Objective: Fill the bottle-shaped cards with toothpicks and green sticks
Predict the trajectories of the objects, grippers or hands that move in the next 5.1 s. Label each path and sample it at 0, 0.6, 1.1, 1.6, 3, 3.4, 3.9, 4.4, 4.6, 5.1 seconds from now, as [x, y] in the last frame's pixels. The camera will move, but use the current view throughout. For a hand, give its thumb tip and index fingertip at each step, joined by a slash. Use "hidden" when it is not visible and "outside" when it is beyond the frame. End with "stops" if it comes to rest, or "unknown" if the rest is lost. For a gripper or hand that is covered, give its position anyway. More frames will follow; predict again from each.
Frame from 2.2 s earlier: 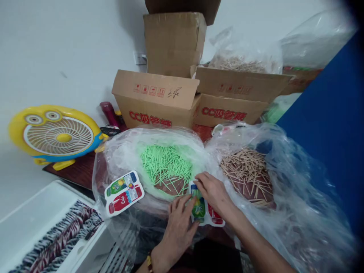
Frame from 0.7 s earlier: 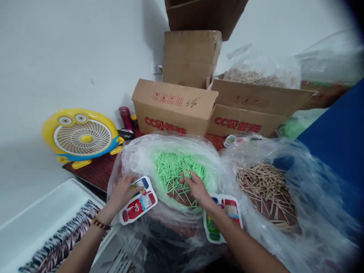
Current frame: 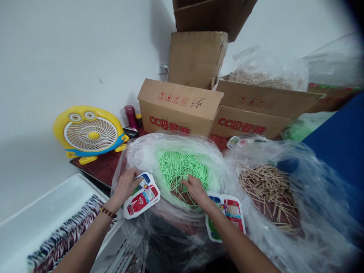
bottle-shaped green and red card pouch: [142, 196] [138, 187] [175, 225] [201, 239] [226, 245] [228, 242] [233, 234] [234, 233] [234, 235] [236, 244]
bunch of green sticks: [185, 179] [185, 189] [200, 188] [204, 202] [218, 208] [212, 218] [219, 219] [219, 217] [219, 216] hidden
left hand: [141, 177]/[139, 178] [136, 171]/[135, 172] [172, 197]/[167, 202] [197, 209]/[192, 217] [212, 213]/[210, 218] [212, 210]/[211, 214] [218, 215]/[218, 212] [224, 224]/[222, 220] [224, 225]/[221, 217] [237, 232]/[229, 219]
right hand: [183, 181]/[185, 185] [182, 186]/[181, 189] [200, 182]/[198, 182] [205, 207]/[201, 208] [230, 212]/[218, 196] [232, 221]/[220, 207] [233, 212]/[222, 207] [231, 216]/[224, 209] [230, 214]/[225, 212] [236, 224]/[236, 228]

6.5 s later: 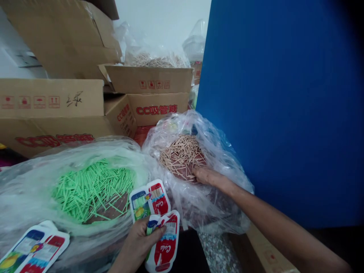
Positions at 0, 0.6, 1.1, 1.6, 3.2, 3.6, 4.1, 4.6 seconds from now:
bottle-shaped green and red card pouch: [163, 241] [157, 238] [154, 242] [148, 246] [148, 252] [149, 248] [151, 251] [150, 248]
bunch of wooden toothpicks: hidden hidden hidden [190, 165] [191, 168] [191, 173] [160, 195] [161, 199]
left hand: [167, 227]/[165, 234] [162, 228]/[161, 231] [156, 229]/[158, 230] [151, 232]/[154, 233] [152, 234]/[153, 237] [153, 229]/[156, 228] [155, 232]/[157, 227] [151, 231]/[154, 226]
right hand: [196, 177]/[194, 176] [192, 159]/[189, 159] [190, 160]/[191, 163] [187, 160]/[188, 161] [187, 164]/[186, 166] [190, 169]/[190, 171] [162, 187]/[158, 190] [160, 191]/[157, 190]

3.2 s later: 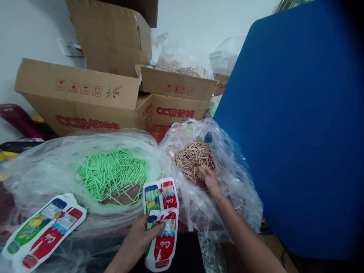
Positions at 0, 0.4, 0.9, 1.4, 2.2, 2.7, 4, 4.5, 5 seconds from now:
bottle-shaped green and red card pouch: [162, 239] [163, 235] [169, 236] [168, 233] [159, 213] [155, 212] [157, 214] [159, 219] [163, 204]
bunch of wooden toothpicks: [203, 172] [203, 176] [183, 189] [180, 193] [165, 203] [161, 201] [163, 200] [166, 209] [169, 192]
left hand: [167, 223]/[165, 227] [168, 219]/[169, 220] [173, 220]/[174, 217] [170, 219]/[171, 216] [161, 201]/[163, 199] [155, 208]/[154, 194] [159, 209]/[159, 200] [156, 216]/[155, 201] [151, 211]/[149, 191]
right hand: [200, 167]/[198, 169] [204, 172]/[202, 175] [185, 182]/[180, 184] [181, 185]/[176, 185] [167, 202]/[163, 189] [159, 210]/[157, 200] [164, 210]/[162, 205] [166, 216]/[164, 210] [174, 198]/[178, 184]

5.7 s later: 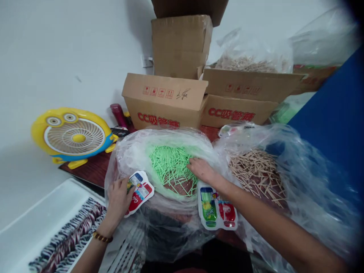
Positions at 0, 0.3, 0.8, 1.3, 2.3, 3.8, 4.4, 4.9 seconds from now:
bottle-shaped green and red card pouch: [136, 192] [136, 192] [135, 191] [129, 188] [147, 223] [178, 225] [173, 209] [175, 201]
bunch of green sticks: hidden hidden hidden [178, 161] [179, 178] [178, 186] [166, 195] [167, 193]
left hand: [133, 185]/[130, 178] [134, 181]/[130, 175] [132, 178]/[131, 176] [122, 175]/[124, 174] [144, 201]/[143, 203] [169, 201]/[166, 209] [165, 191]/[167, 195] [171, 198]/[172, 191]
right hand: [191, 168]/[190, 169] [186, 167]/[186, 168] [186, 165]/[184, 168] [174, 161]/[174, 166] [176, 174]/[176, 174] [175, 187]/[173, 184] [173, 190]/[166, 182] [180, 186]/[175, 180]

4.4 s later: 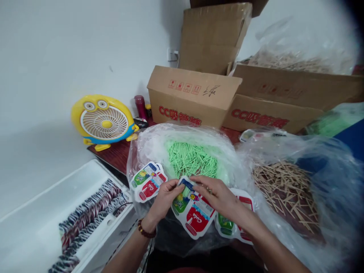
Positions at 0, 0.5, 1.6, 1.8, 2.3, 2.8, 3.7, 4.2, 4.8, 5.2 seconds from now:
bottle-shaped green and red card pouch: [193, 207] [195, 199] [200, 203] [203, 203] [222, 224] [262, 245] [248, 240] [248, 244] [246, 244] [247, 247]
left hand: [185, 187]/[185, 191] [190, 195]/[191, 188] [196, 200]/[196, 194] [200, 200]/[199, 194] [224, 213]/[217, 203] [271, 237]/[262, 235] [256, 234]/[246, 231] [257, 235]/[247, 230] [254, 235]/[243, 231] [256, 237]/[245, 234]
right hand: [194, 187]/[187, 179] [200, 185]/[195, 178] [205, 189]/[208, 192] [209, 189]/[212, 192] [226, 206]/[227, 207] [276, 210]/[269, 216] [262, 178]/[263, 175] [272, 200]/[266, 189] [288, 192]/[283, 196] [292, 200]/[284, 201]

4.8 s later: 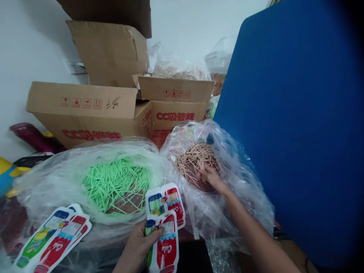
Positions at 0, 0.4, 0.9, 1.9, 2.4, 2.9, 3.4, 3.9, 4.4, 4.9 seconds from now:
bottle-shaped green and red card pouch: [163, 241] [163, 243] [167, 243] [175, 235] [168, 220] [166, 217] [162, 212] [160, 211] [156, 214] [158, 216]
bunch of wooden toothpicks: [202, 170] [202, 174] [206, 174] [188, 191] [176, 208] [173, 206] [170, 201] [167, 200] [162, 201] [163, 204]
left hand: [166, 228]/[164, 228] [167, 229]/[165, 230] [170, 226]/[170, 229] [178, 218]/[179, 211] [173, 207]/[174, 205] [171, 205]/[172, 204] [163, 201]/[161, 198] [160, 206]/[157, 196] [159, 206]/[161, 201] [160, 209]/[162, 204]
right hand: [198, 169]/[198, 173] [199, 175]/[198, 177] [202, 173]/[201, 174] [187, 189]/[184, 187] [178, 199]/[170, 190] [177, 191]/[171, 195] [167, 210]/[165, 196] [162, 207]/[162, 198] [161, 213]/[160, 201] [166, 212]/[166, 207]

